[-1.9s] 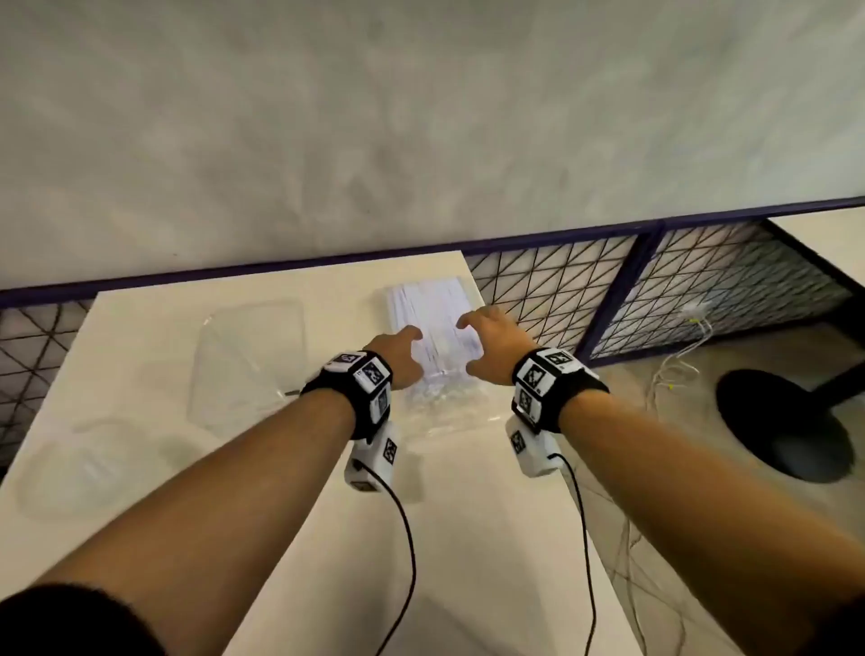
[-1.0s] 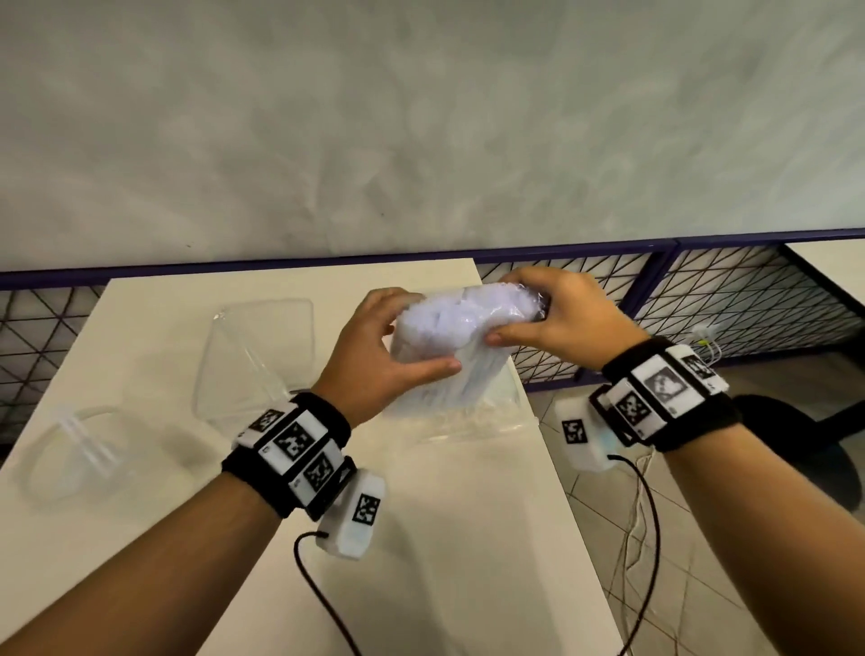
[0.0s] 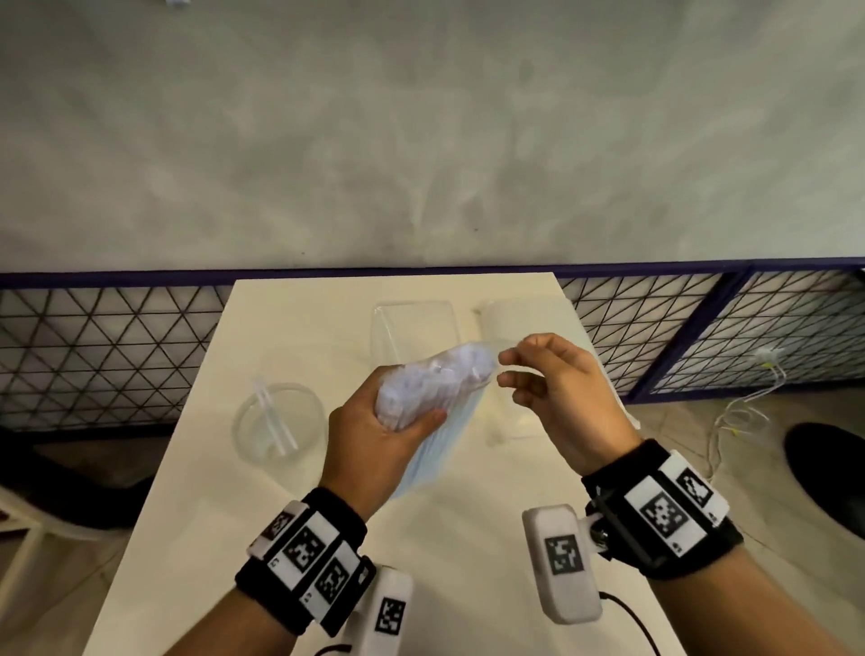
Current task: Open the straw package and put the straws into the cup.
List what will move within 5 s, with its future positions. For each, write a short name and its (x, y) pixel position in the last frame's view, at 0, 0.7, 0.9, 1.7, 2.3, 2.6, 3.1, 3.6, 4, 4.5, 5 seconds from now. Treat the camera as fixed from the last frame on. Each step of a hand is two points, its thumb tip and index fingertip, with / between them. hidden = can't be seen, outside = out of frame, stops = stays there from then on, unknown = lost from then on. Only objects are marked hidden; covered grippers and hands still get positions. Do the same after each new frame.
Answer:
plastic package of pale blue straws: (432, 406) (455, 420) (455, 425) (451, 447) (443, 451) (444, 473) (455, 470) (469, 469) (462, 467) (463, 468) (474, 464)
left hand: (445, 416)/(427, 383) (461, 426)/(443, 395) (457, 426)/(437, 396) (450, 428)/(429, 413) (452, 430)/(429, 419) (450, 438)/(425, 421) (462, 472)/(432, 426) (473, 478)/(436, 425) (477, 484)/(442, 420) (396, 451)/(443, 441) (412, 442)/(449, 414)
right hand: (520, 350)/(518, 356) (509, 371)/(502, 385) (512, 369)/(502, 383) (482, 408)/(479, 411) (468, 418)/(464, 420) (466, 424)/(467, 436) (493, 403)/(504, 388) (520, 409)/(526, 353) (506, 438)/(502, 439) (510, 419)/(480, 404) (525, 447)/(496, 406)

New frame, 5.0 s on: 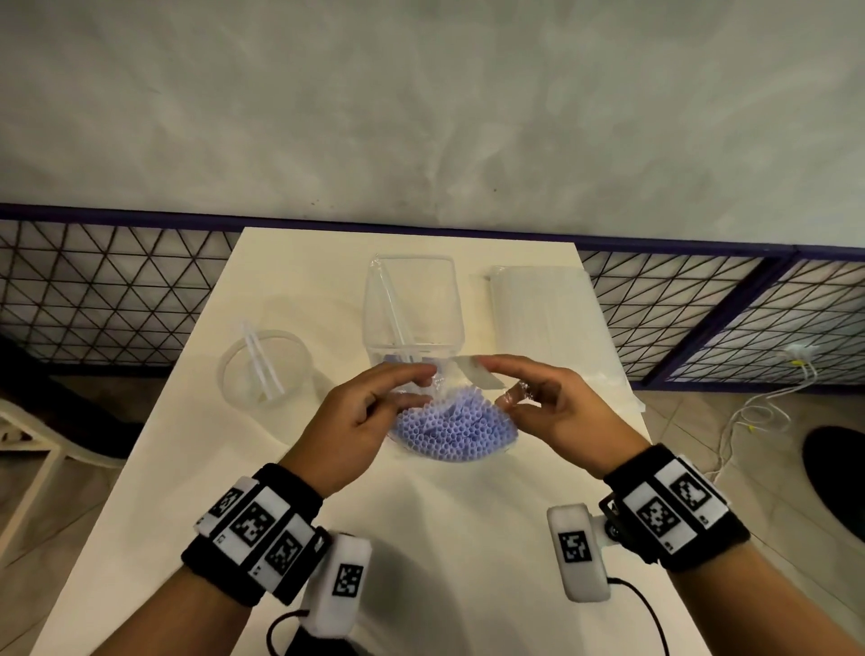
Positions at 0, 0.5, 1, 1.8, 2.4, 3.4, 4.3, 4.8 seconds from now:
plastic package of pale blue straws: (453, 426) (456, 442) (446, 440) (435, 438) (434, 436) (436, 440) (429, 444) (424, 452)
left hand: (392, 398)/(432, 373) (409, 426)/(438, 390) (447, 503)/(435, 392) (441, 485)/(424, 398) (413, 462)/(402, 398) (409, 451)/(429, 455) (386, 465)/(375, 469) (387, 483)/(371, 481)
right hand: (511, 416)/(482, 368) (504, 415)/(469, 396) (492, 428)/(465, 398) (455, 474)/(445, 381) (451, 469)/(443, 389) (454, 474)/(440, 393) (448, 476)/(434, 396) (444, 483)/(429, 412)

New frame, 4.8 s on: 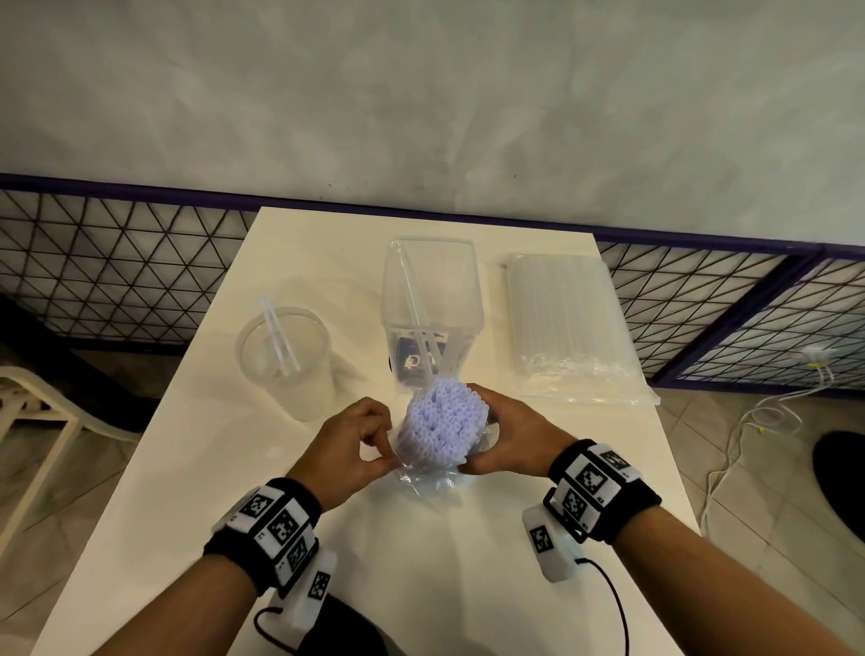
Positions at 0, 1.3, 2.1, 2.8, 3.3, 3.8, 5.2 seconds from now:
plastic package of pale blue straws: (439, 433) (436, 435) (242, 438) (218, 440) (223, 438) (225, 440) (217, 443)
bunch of pale blue straws: hidden hidden hidden (267, 416) (259, 407) (256, 399) (212, 310)
left hand: (401, 462)/(387, 459) (441, 484)/(419, 409) (259, 462)/(245, 412) (236, 467)/(217, 418) (239, 460)/(217, 414) (238, 463)/(218, 418) (228, 462)/(207, 426)
right hand: (459, 464)/(445, 394) (426, 458)/(435, 429) (280, 459)/(274, 407) (255, 430)/(271, 419) (258, 412)/(263, 409) (256, 398)/(247, 389) (227, 244)/(243, 258)

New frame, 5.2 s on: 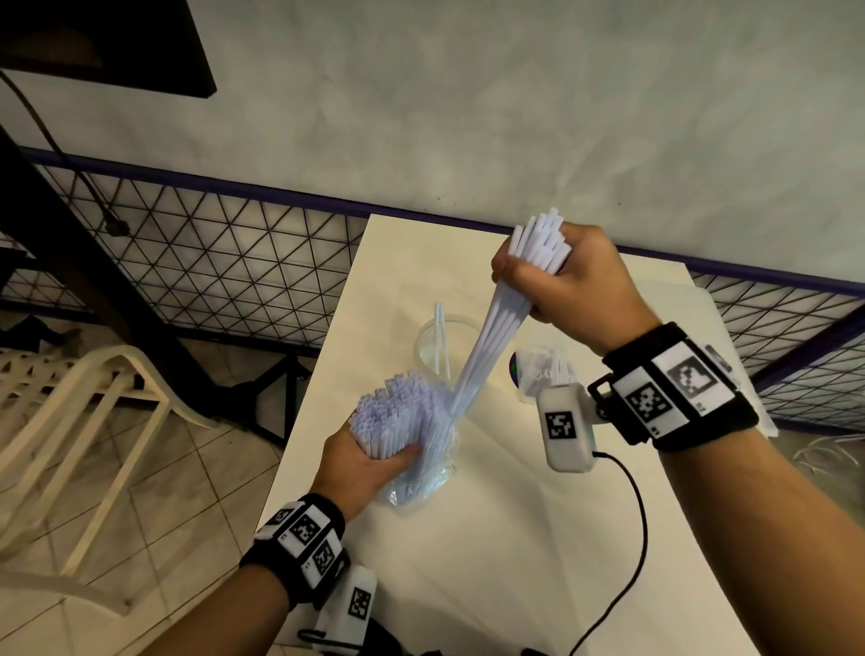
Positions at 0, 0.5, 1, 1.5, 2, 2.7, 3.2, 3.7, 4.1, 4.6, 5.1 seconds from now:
bunch of pale blue straws: (503, 318) (487, 271) (444, 338) (444, 338) (444, 338) (444, 338) (444, 338) (444, 338) (444, 338) hidden hidden
bunch of pale blue straws: hidden hidden hidden hidden (445, 424) (452, 416) (456, 401) (502, 324) (494, 282) hidden hidden
right hand: (500, 259)/(507, 272) (477, 225)/(493, 238) (487, 305)/(465, 288) (438, 434)/(444, 403) (441, 438)/(453, 430) (439, 420)/(443, 416) (448, 387)/(457, 393) (500, 287)/(503, 288) (486, 246)/(494, 244) (444, 362)/(430, 281) (417, 342)/(416, 337)

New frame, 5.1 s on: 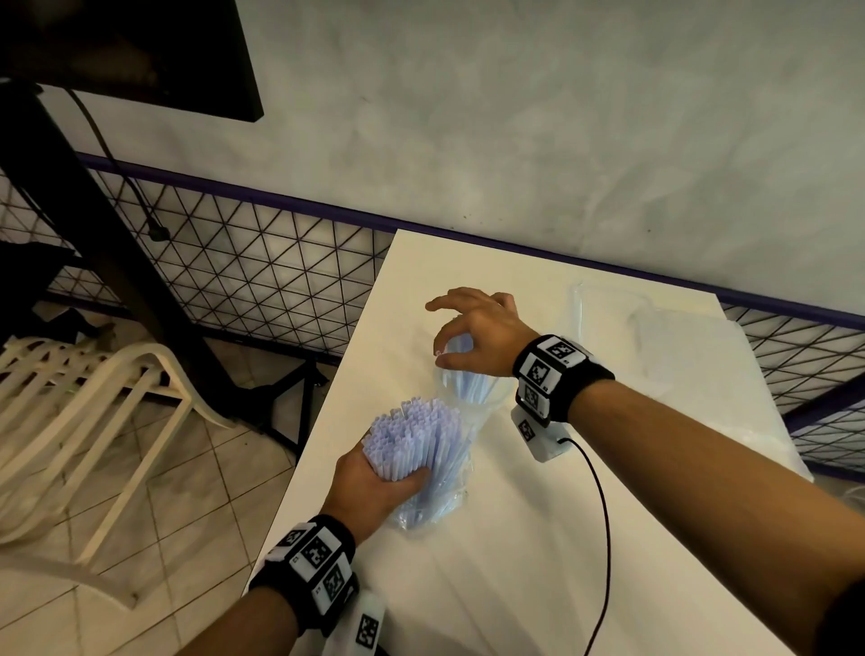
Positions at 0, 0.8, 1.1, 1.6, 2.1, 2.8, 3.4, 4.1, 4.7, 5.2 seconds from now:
bunch of pale blue straws: hidden hidden (455, 443) (470, 443) (469, 433) (475, 426) (495, 395) (523, 314) hidden hidden
right hand: (437, 362)/(437, 356) (463, 444)/(456, 375) (441, 454)/(454, 423) (449, 447)/(465, 441) (455, 430)/(455, 420) (462, 414)/(465, 398) (490, 363)/(498, 363) (517, 275)/(528, 276) (463, 355)/(481, 299) (487, 313)/(477, 308)

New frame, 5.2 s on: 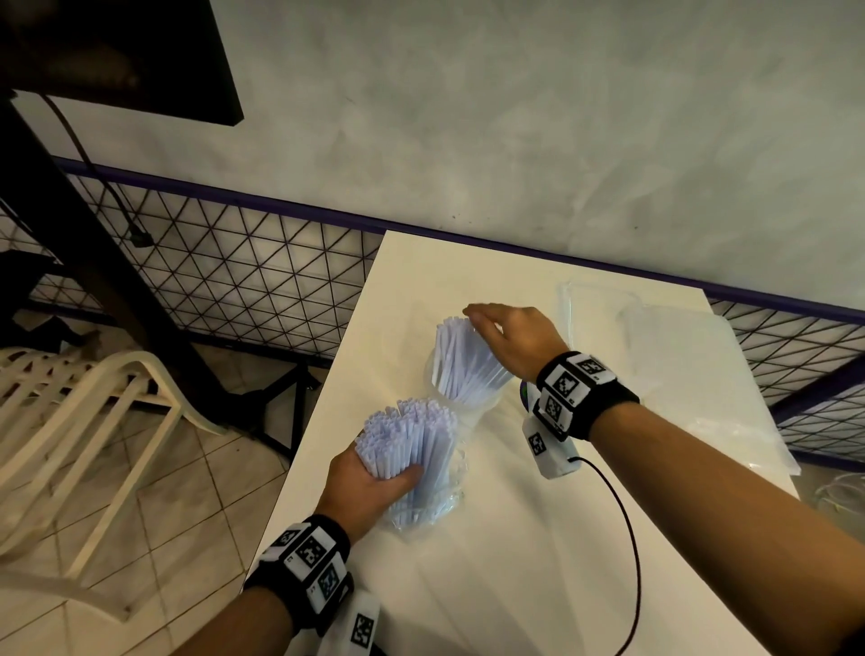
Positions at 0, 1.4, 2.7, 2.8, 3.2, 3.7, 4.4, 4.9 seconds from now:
bunch of pale blue straws: hidden (460, 446) (473, 417) (477, 412) (538, 304) (491, 336) hidden hidden
right hand: (477, 314)/(467, 309) (443, 447)/(452, 447) (458, 401)/(473, 414) (463, 389)/(476, 400) (537, 262)/(542, 271) (475, 320)/(493, 285) (450, 351)/(458, 287) (476, 339)/(463, 326)

